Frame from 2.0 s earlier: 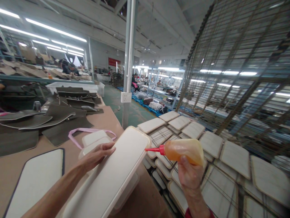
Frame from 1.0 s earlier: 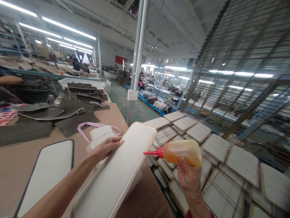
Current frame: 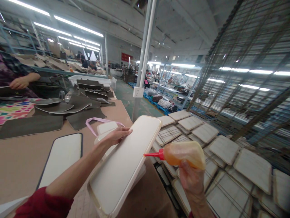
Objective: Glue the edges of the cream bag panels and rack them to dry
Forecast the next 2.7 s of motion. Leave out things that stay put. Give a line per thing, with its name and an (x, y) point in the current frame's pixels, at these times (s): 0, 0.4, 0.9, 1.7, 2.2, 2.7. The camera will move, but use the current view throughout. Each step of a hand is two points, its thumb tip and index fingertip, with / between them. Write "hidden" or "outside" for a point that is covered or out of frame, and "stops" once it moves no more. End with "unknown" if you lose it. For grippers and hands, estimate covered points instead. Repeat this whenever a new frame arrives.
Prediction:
glue squeeze bottle with red nozzle: (181, 154) (180, 155) (176, 158) (173, 163) (170, 165) (173, 155)
cream rounded bag panel: (126, 162) (127, 161) (129, 155) (130, 149) (128, 146) (128, 140)
left hand: (135, 133)/(135, 134) (136, 131)/(134, 132) (137, 128)/(133, 130) (135, 125)/(133, 127) (133, 123)/(131, 125) (129, 123)/(124, 124)
right hand: (181, 158)/(183, 153) (179, 159)/(183, 152) (177, 161)/(180, 154) (171, 167)/(176, 159) (170, 170)/(174, 161) (176, 155)/(173, 151)

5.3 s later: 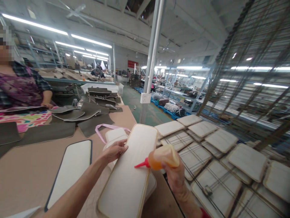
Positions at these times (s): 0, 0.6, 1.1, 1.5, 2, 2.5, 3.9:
glue squeeze bottle with red nozzle: (162, 158) (155, 163) (177, 161) (230, 172) (226, 171) (212, 162) (222, 140)
cream rounded bag panel: (130, 171) (127, 174) (133, 165) (143, 158) (156, 157) (157, 160) (155, 158)
left hand: (132, 150)/(134, 142) (132, 150)/(134, 141) (131, 146)/(132, 136) (135, 140)/(136, 134) (150, 140)/(151, 134) (153, 140)/(155, 133) (153, 141)/(154, 133)
right hand: (162, 159)/(168, 150) (155, 162)/(161, 150) (179, 168)/(182, 157) (238, 171)/(229, 166) (228, 173)/(233, 169) (212, 164)/(217, 160) (222, 141)/(227, 139)

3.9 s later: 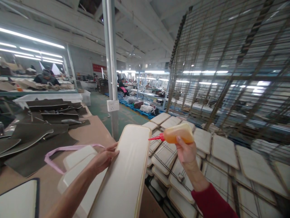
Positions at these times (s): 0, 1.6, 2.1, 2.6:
glue squeeze bottle with red nozzle: (177, 134) hidden hidden (231, 166)
cream rounded bag panel: (124, 173) (160, 153) stops
left hand: (123, 153)/(124, 142) (155, 141)/(152, 137) (158, 141)/(158, 141) (148, 142)/(140, 139)

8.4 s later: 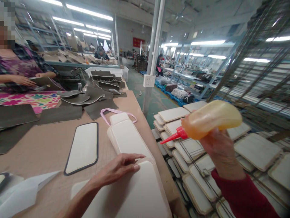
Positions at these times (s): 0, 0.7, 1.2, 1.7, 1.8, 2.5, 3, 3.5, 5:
glue squeeze bottle with red nozzle: (208, 121) (194, 132) (185, 131) (184, 133) (185, 132) (193, 133) (193, 135) (194, 140) (196, 144)
cream rounded bag panel: (129, 195) (97, 189) (99, 184) (97, 183) (95, 182) (91, 180) (90, 182) (89, 178) (97, 170)
left hand: (141, 166)/(143, 158) (141, 178)/(138, 179) (140, 182)/(145, 181) (139, 177)/(143, 176) (139, 172)/(141, 173) (135, 149)/(134, 154) (133, 143)/(133, 149) (132, 141)/(132, 146) (122, 132)/(125, 134)
right hand: (210, 127)/(210, 117) (204, 142)/(188, 115) (193, 141)/(179, 114) (193, 139)/(180, 118) (195, 139)/(182, 119) (196, 140)/(191, 129) (196, 144)/(193, 134) (197, 150)/(193, 134) (198, 152)/(195, 131)

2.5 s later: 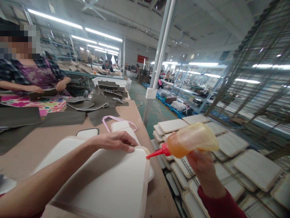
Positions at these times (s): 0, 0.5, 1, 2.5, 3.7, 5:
glue squeeze bottle with red nozzle: (189, 140) (190, 143) (190, 147) (192, 151) (184, 146) (178, 145)
cream rounded bag panel: (97, 179) (96, 181) (94, 178) (100, 172) (113, 173) (114, 174)
left hand: (138, 152)/(136, 158) (136, 148)/(135, 154) (135, 146)/(134, 152) (126, 137)/(128, 140) (126, 137)/(123, 136) (125, 133)/(121, 135)
right hand: (192, 146)/(188, 137) (192, 151)/(190, 142) (193, 156)/(190, 142) (193, 158)/(192, 139) (181, 150)/(189, 141) (178, 150)/(179, 145)

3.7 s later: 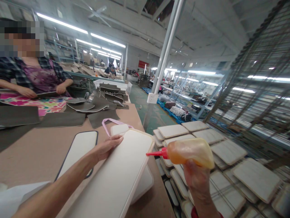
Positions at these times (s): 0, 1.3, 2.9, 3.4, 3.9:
glue squeeze bottle with red nozzle: (188, 153) (182, 152) (183, 160) (180, 159) (180, 160)
cream rounded bag panel: (114, 179) (114, 180) (119, 170) (119, 167) (118, 165)
left hand: (128, 142)/(125, 140) (127, 137)/(123, 139) (124, 128)/(124, 127) (122, 127)/(121, 126) (119, 128)/(122, 124)
right hand: (185, 157)/(193, 148) (182, 157)/(183, 151) (184, 166)/(179, 148) (180, 164)/(175, 145) (180, 164)/(171, 146)

